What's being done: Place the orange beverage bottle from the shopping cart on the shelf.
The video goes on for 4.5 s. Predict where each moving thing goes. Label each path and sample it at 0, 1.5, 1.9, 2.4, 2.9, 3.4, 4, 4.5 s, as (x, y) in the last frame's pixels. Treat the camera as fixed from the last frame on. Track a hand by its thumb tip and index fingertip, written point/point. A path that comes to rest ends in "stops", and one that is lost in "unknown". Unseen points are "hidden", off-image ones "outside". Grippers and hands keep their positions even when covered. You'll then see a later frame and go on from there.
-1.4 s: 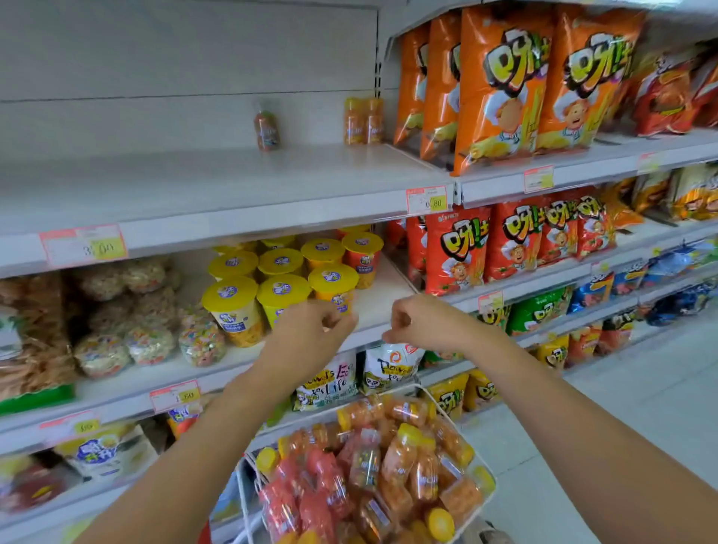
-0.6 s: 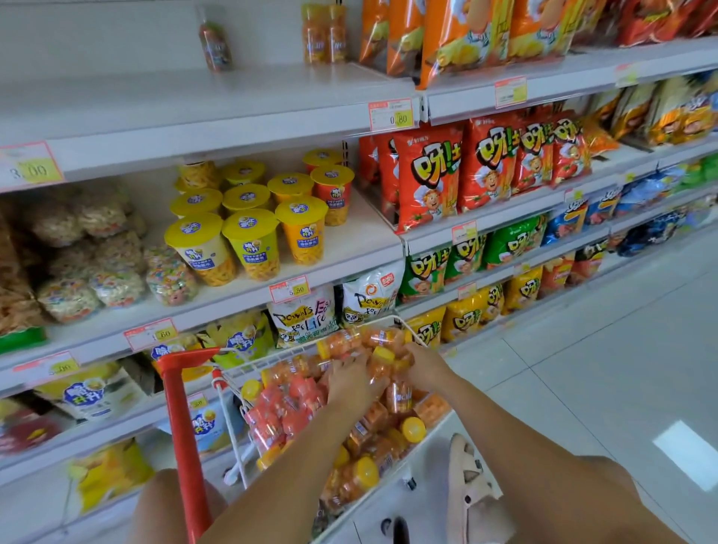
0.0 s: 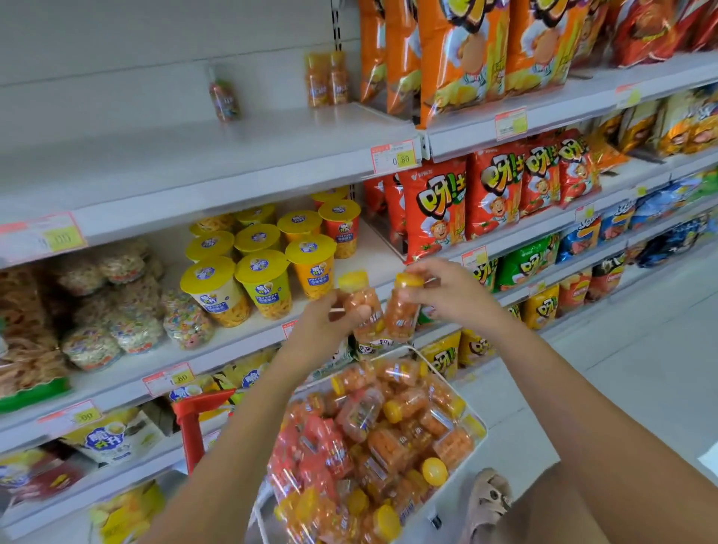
orange bottle with yellow cap: (361, 305) (275, 93) (272, 90) stops
orange bottle with yellow cap: (403, 306) (298, 88) stops
orange bottle with yellow cap: (457, 443) (457, 443) (457, 443) (457, 443) (457, 443) (457, 443) (458, 435) (464, 404)
left hand: (370, 303)/(365, 297) (275, 99)/(265, 112) (271, 100)/(261, 110) (259, 94)/(258, 102) (272, 83)/(271, 125) (363, 368)/(359, 359) (405, 416)/(394, 390) (409, 402)/(403, 371)
right hand: (396, 292)/(400, 270) (289, 107)/(320, 84) (315, 89)/(318, 91) (310, 98)/(312, 102) (313, 79)/(345, 96) (413, 335)/(426, 340) (467, 444)/(456, 418) (464, 389)/(473, 377)

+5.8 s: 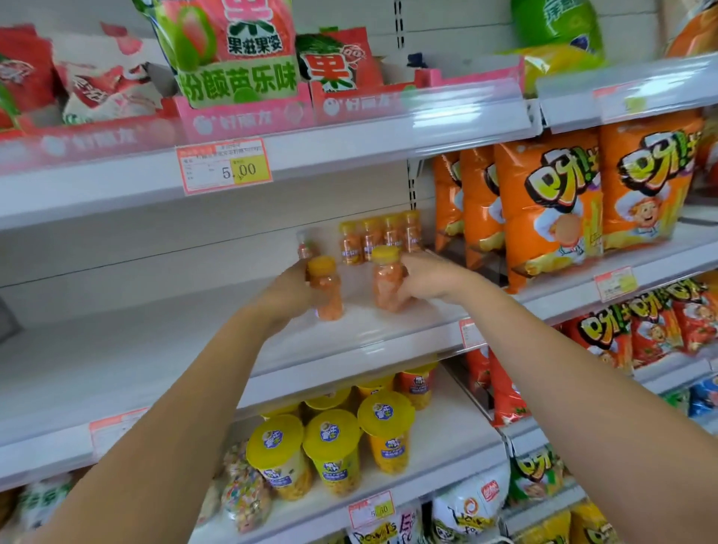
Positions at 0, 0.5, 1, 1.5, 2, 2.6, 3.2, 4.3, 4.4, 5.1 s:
orange bottle with yellow cap: (325, 288) (340, 291) (341, 277) (327, 253) (315, 255) (304, 254) stops
orange bottle with yellow cap: (387, 277) (386, 279) (370, 270) (351, 251) (338, 251) (324, 248) stops
left hand: (334, 304)/(337, 275) (345, 329)/(348, 300) (363, 304)/(350, 305) (340, 275)/(328, 271) (324, 269)/(308, 275) (304, 270)/(295, 274) (299, 265)/(290, 263) (305, 268)/(275, 269) (305, 267)/(276, 264) (293, 286)/(275, 282)
right hand: (387, 306)/(379, 284) (394, 311)/(383, 276) (371, 304)/(371, 280) (353, 264)/(361, 255) (345, 254)/(351, 245) (336, 246)/(337, 221) (322, 240)/(322, 221) (325, 253)/(317, 222) (325, 252)/(317, 221) (324, 244)/(325, 234)

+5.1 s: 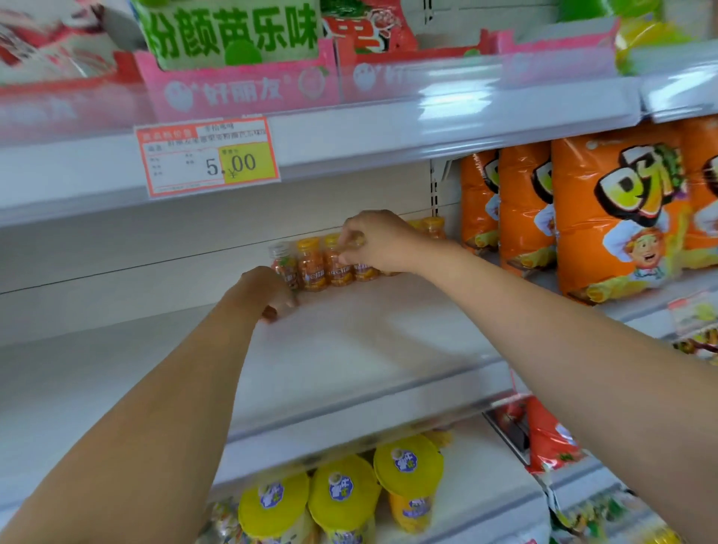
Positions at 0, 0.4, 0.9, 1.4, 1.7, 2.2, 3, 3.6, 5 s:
orange bottle with yellow cap: hidden hidden hidden outside outside (423, 508) (394, 303) (408, 291) (421, 252)
orange bottle with yellow cap: hidden hidden hidden outside outside outside (453, 287) (448, 276) (442, 248)
left hand: (297, 305)/(275, 299) (444, 443)/(400, 490) outside outside outside (399, 513)/(394, 470) (412, 293)/(406, 273) (427, 313)/(417, 295) (413, 274)/(406, 278)
right hand: (336, 257)/(337, 245) (456, 431)/(545, 456) outside outside outside outside/(574, 530) (447, 310)/(446, 281) (444, 314)/(445, 293) (454, 238)/(441, 210)

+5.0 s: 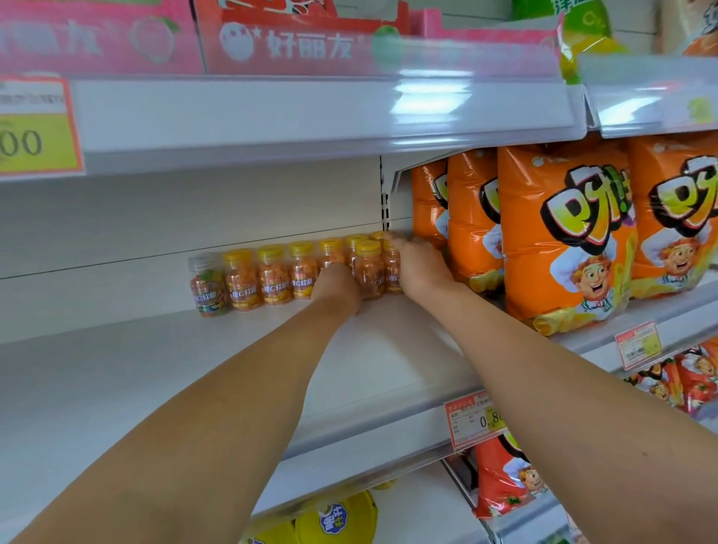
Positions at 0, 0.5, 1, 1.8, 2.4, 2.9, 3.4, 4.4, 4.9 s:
orange bottle with yellow cap: hidden hidden hidden outside outside outside (287, 329) (309, 288) (309, 278)
orange bottle with yellow cap: hidden hidden hidden outside outside outside (359, 311) (341, 281) (341, 273)
left hand: (358, 293)/(351, 297) (386, 346)/(385, 376) outside outside outside outside/(370, 531) (321, 302)/(268, 313) (321, 325)/(300, 323) (320, 311)/(302, 304)
right hand: (403, 255)/(390, 225) (446, 349)/(451, 350) outside outside outside outside (333, 295)/(360, 274) (353, 283)/(352, 284) (357, 276)/(353, 280)

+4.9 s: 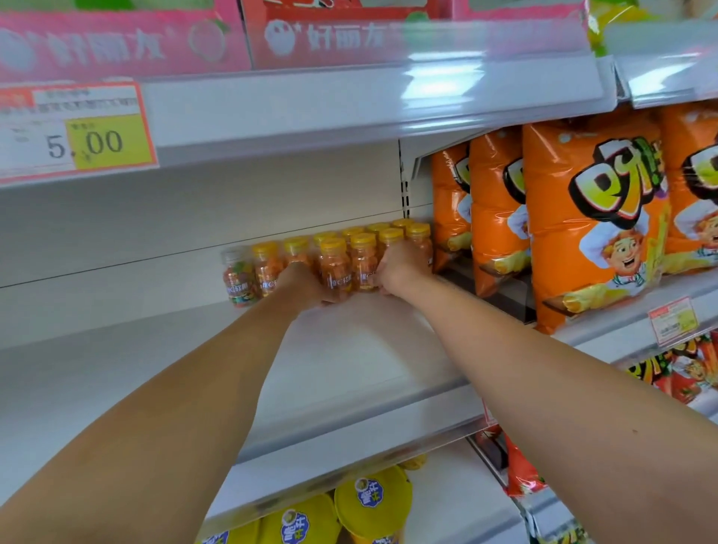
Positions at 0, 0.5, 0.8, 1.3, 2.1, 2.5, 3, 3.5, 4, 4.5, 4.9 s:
orange bottle with yellow cap: hidden hidden hidden hidden hidden outside outside (248, 311) (256, 307) (270, 289) (276, 281)
orange bottle with yellow cap: hidden hidden hidden hidden outside outside (587, 533) (333, 306) (304, 297) (304, 281) (307, 275)
left hand: (347, 299)/(329, 292) (372, 316)/(355, 336) outside outside outside outside outside (270, 313)/(255, 324) (265, 340)/(271, 319) (285, 328)/(280, 303) (290, 302)/(272, 296)
right hand: (381, 264)/(376, 268) (393, 276)/(415, 293) (518, 484)/outside outside outside outside outside (310, 352)/(341, 312) (290, 326)/(300, 306) (323, 273)/(315, 285) (321, 287)/(323, 285)

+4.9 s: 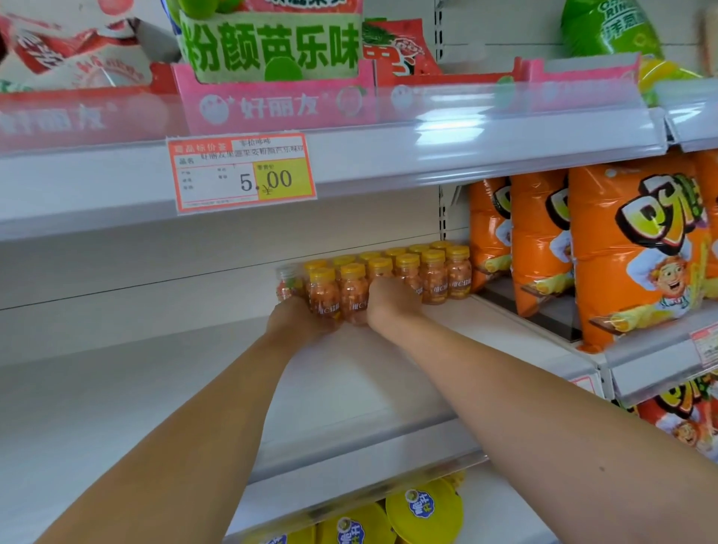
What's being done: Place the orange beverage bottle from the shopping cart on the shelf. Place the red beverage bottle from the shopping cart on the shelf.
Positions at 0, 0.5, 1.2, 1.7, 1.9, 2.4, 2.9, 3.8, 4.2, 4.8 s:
red bottle with red cap: hidden hidden hidden outside outside outside outside (241, 363) (233, 352) (235, 314)
orange bottle with yellow cap: hidden hidden hidden hidden hidden outside outside (397, 336) (364, 329) (338, 307)
left hand: (339, 317)/(319, 310) (341, 317)/(318, 311) (446, 491)/outside outside outside outside outside (283, 369)/(258, 356) (257, 379)/(242, 374) (245, 339)/(231, 341)
right hand: (368, 303)/(369, 302) (365, 300)/(366, 296) (480, 454)/(595, 513) outside outside outside outside (380, 368)/(385, 352) (361, 377)/(353, 341) (320, 338)/(332, 308)

